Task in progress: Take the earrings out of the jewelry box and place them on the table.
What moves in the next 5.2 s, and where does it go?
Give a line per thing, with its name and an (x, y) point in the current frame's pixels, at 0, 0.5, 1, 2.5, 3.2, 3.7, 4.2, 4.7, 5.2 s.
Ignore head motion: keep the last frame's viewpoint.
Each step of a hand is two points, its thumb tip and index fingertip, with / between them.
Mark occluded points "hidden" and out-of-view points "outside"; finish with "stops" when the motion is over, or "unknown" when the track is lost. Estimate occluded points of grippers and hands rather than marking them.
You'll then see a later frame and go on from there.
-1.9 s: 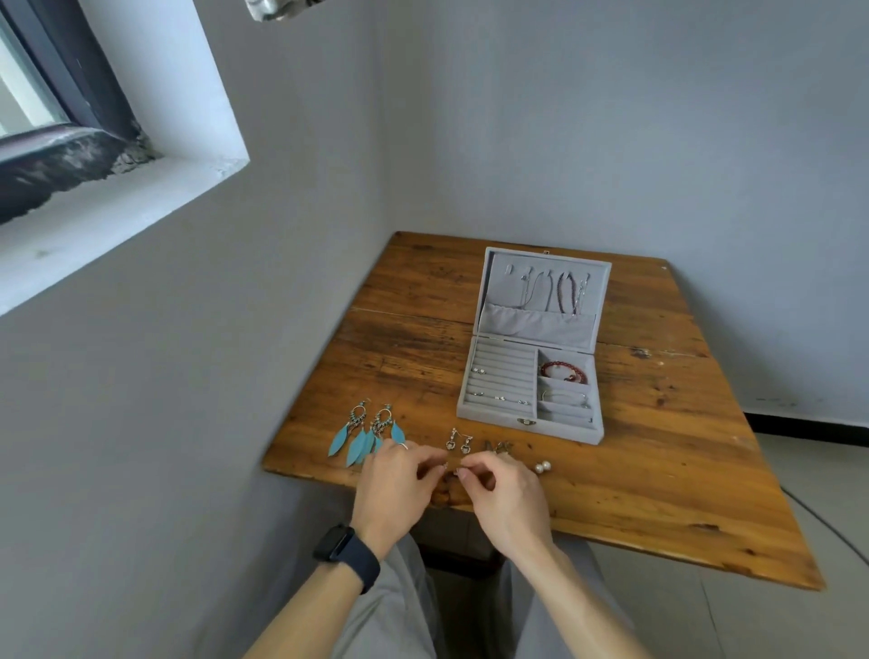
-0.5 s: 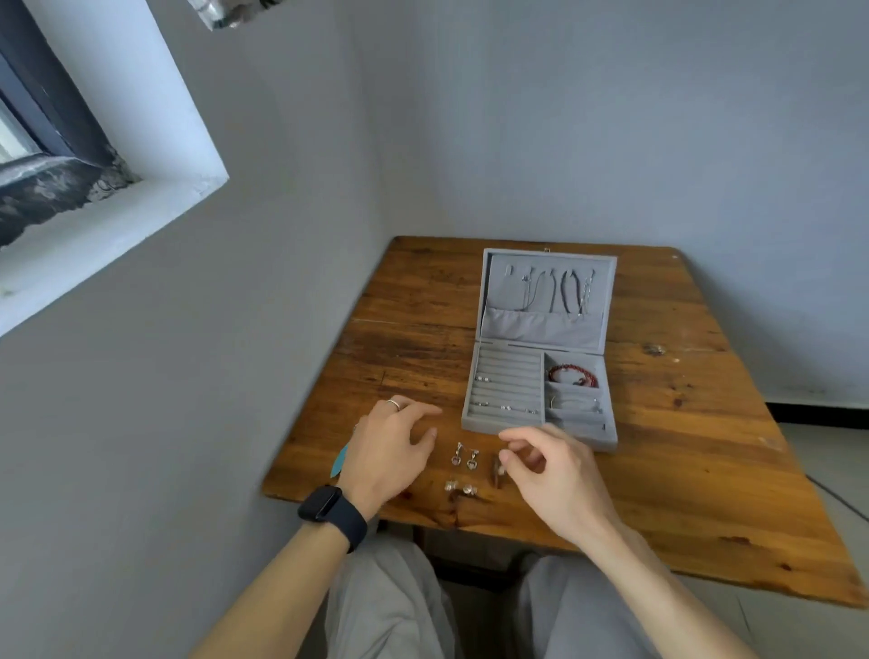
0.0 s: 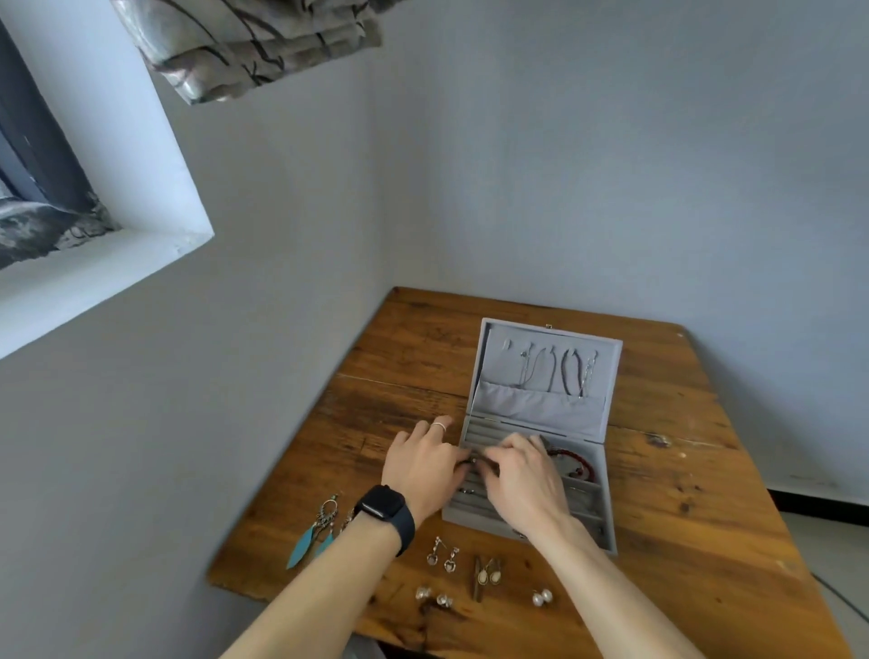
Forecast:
small pearl stud earring: (470, 459) (475, 527) (482, 615) stops
small pearl stud earring: (477, 459) (491, 476) (503, 624) (491, 618) stops
tiny thin stud earring: hidden hidden hidden hidden (464, 489) (482, 529) (504, 575) (529, 630) (530, 633)
tiny thin stud earring: hidden hidden hidden hidden (471, 491) (492, 533) (516, 580) (543, 634) (542, 636)
left hand: (465, 455)/(470, 441) (466, 465)/(467, 465) (483, 609)/(483, 594) (462, 490)/(470, 470) (454, 483)/(459, 476) (454, 504)/(454, 504) (525, 625)/(524, 621) (526, 625)/(523, 617) (527, 625)/(526, 613)
right hand: (481, 456)/(478, 445) (493, 473)/(492, 470) (503, 639)/(505, 626) (518, 515)/(516, 498) (476, 489)/(468, 481) (524, 509)/(521, 512) (562, 649)/(558, 645) (547, 640)/(550, 628) (548, 644)/(551, 625)

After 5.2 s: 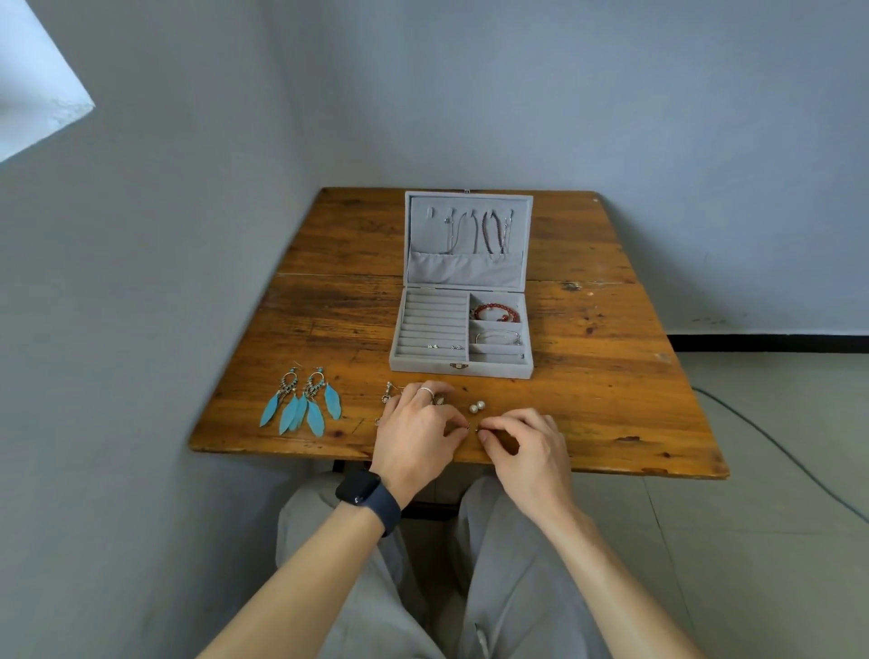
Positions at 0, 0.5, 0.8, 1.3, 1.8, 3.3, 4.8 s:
silver ball stud earring: (434, 347) (434, 347) (434, 347) (436, 344) (437, 344) (504, 409) hidden
left hand: (465, 424)/(465, 418) (427, 387)/(429, 368) (418, 342)/(424, 324) (426, 340)/(430, 334) (425, 340)/(426, 342) (487, 383)/(487, 382) (443, 346)/(446, 328)
right hand: (483, 436)/(485, 423) (484, 426)/(481, 410) (455, 353)/(452, 342) (438, 343)/(432, 338) (439, 340)/(433, 335) (509, 412)/(509, 410) (494, 368)/(490, 360)

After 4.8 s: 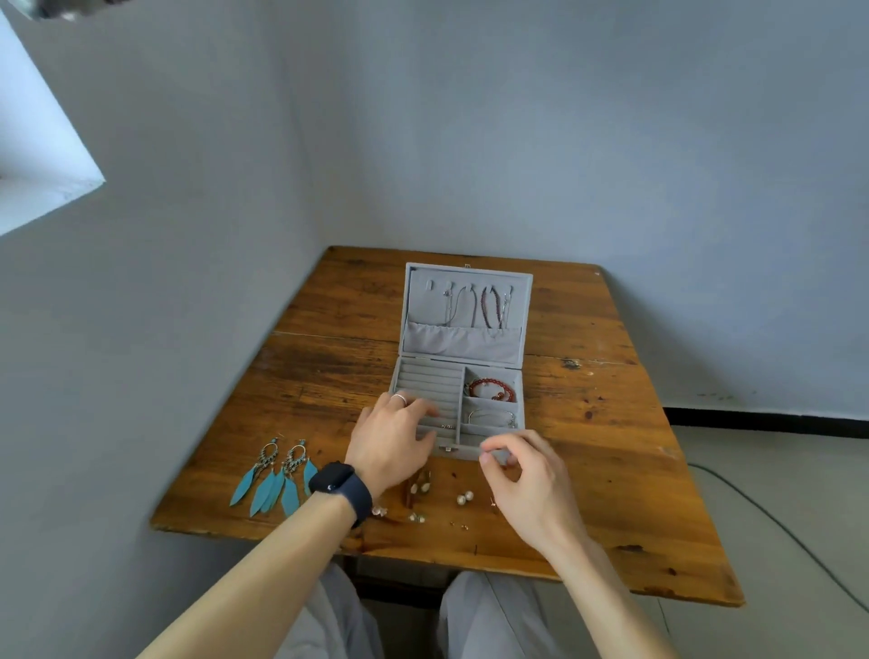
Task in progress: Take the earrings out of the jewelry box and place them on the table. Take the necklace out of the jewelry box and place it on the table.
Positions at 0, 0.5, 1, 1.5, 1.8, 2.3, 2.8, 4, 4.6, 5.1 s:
tiny silver stud earring: hidden (447, 418) (438, 427) (457, 464) (470, 487) (493, 532) stops
tiny silver stud earring: hidden (452, 418) (446, 428) (465, 464) (477, 489) (499, 534) stops
left hand: (432, 427)/(438, 406) (438, 411)/(447, 404) (432, 417)/(431, 409) (414, 464)/(414, 463) (477, 521)/(473, 513) (486, 524)/(482, 518) (488, 523)/(484, 514) (488, 522)/(483, 512) (461, 438)/(460, 430) (415, 302)/(397, 248)
right hand: (484, 457)/(480, 447) (456, 419)/(448, 413) (449, 423)/(449, 421) (485, 451)/(486, 455) (518, 552)/(517, 553) (498, 534)/(504, 527) (502, 534)/(508, 524) (506, 535)/(512, 517) (504, 443)/(495, 431) (454, 302)/(460, 292)

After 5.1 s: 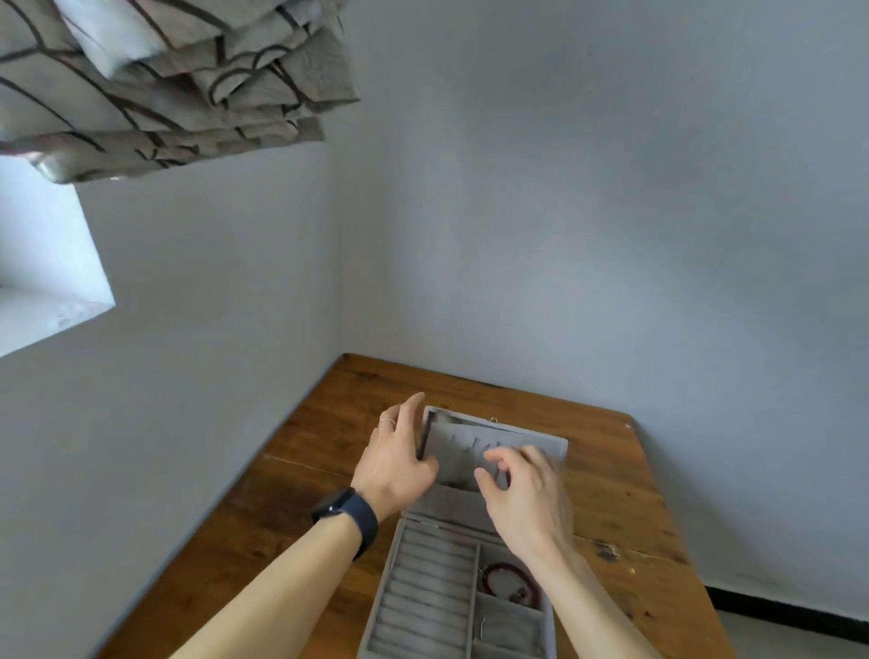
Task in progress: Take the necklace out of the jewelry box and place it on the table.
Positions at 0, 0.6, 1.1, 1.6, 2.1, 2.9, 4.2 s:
silver chain pendant necklace: (474, 460) (480, 448) (503, 425) outside outside outside outside
left hand: (432, 458)/(421, 391) (430, 457)/(417, 400) (461, 388)/(467, 349) (568, 499)/(566, 479) outside (549, 634)/(549, 644) (647, 558)/(630, 586)
right hand: (479, 467)/(485, 453) (473, 436)/(471, 443) (520, 360)/(522, 367) (553, 467)/(548, 475) outside (595, 647)/(579, 652) outside

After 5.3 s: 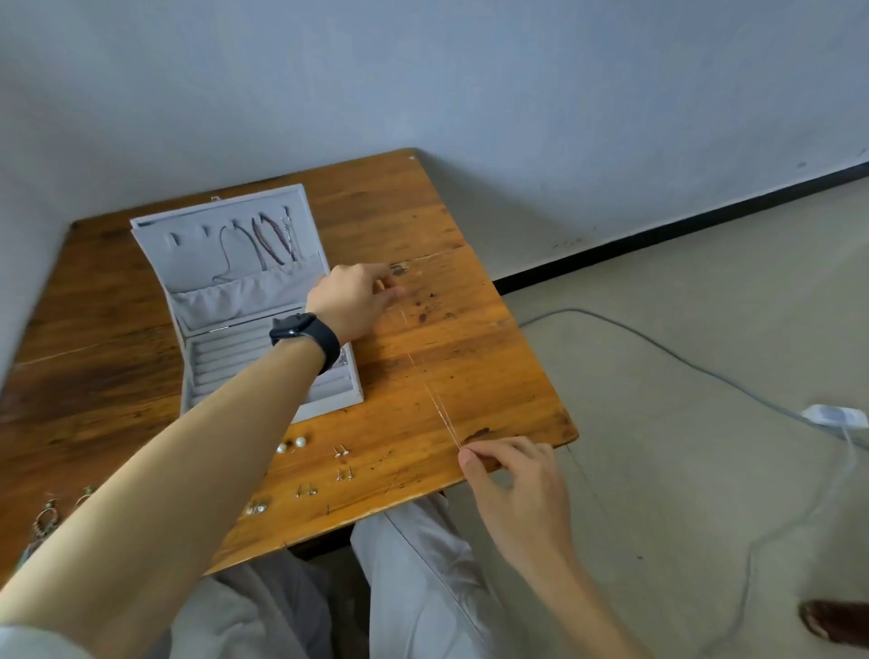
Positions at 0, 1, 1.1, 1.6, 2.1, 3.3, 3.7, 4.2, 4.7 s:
dark cord pendant necklace: (242, 247) (242, 247) (242, 247) (242, 247) (242, 247) (122, 167) (128, 319) (213, 358) (295, 412)
left hand: (405, 284)/(393, 293) (419, 298)/(406, 298) (419, 297)/(405, 299) (366, 306)/(365, 286) (227, 315)/(218, 270) (95, 141)/(60, 69) (34, 208)/(59, 222) outside/(4, 281) (185, 296)/(195, 304)
right hand: (463, 454)/(461, 453) (464, 462)/(472, 445) (464, 461)/(473, 443) (452, 421)/(448, 399) (319, 295)/(311, 276) (65, 54)/(65, 58) (130, 206)/(140, 213) (360, 409)/(359, 426) (441, 526)/(425, 502)

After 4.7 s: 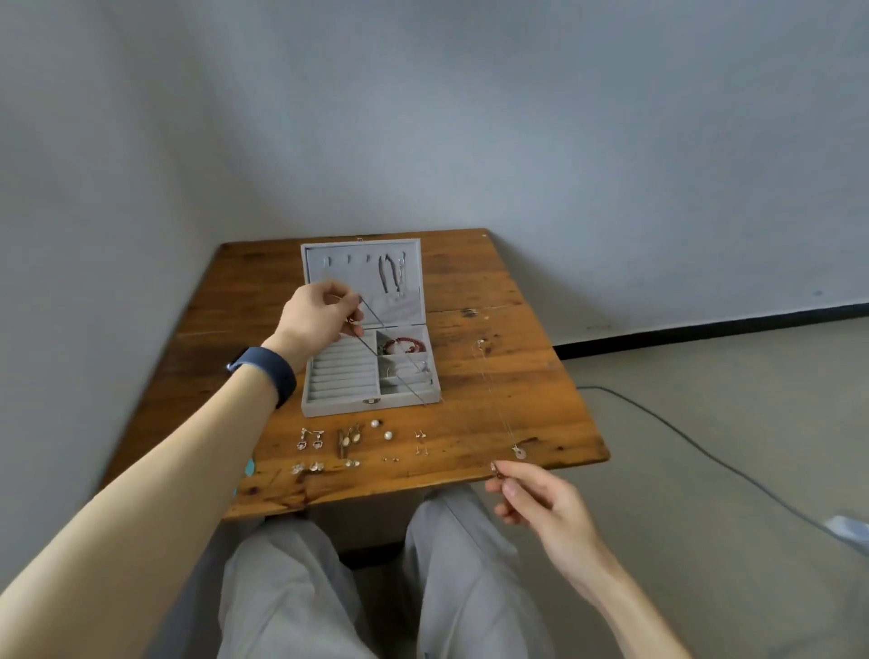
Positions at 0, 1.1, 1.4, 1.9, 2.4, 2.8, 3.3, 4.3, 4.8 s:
dark cord pendant necklace: (414, 380) (520, 370) (514, 378) (520, 376) (514, 345) hidden hidden hidden hidden
left hand: (356, 292)/(358, 299) (497, 298)/(494, 300) (490, 309)/(488, 311) (495, 306)/(493, 305) (472, 350)/(469, 322) (379, 335)/(378, 305) (327, 280)/(302, 245) (319, 287)/(299, 248) (315, 294)/(296, 259)
right hand: (505, 486)/(496, 466) (553, 454)/(553, 453) (548, 449)/(552, 447) (556, 447)/(560, 440) (525, 385)/(521, 372) (445, 332)/(438, 317) (398, 271)/(384, 259) (387, 247)/(385, 236) (400, 260)/(402, 255)

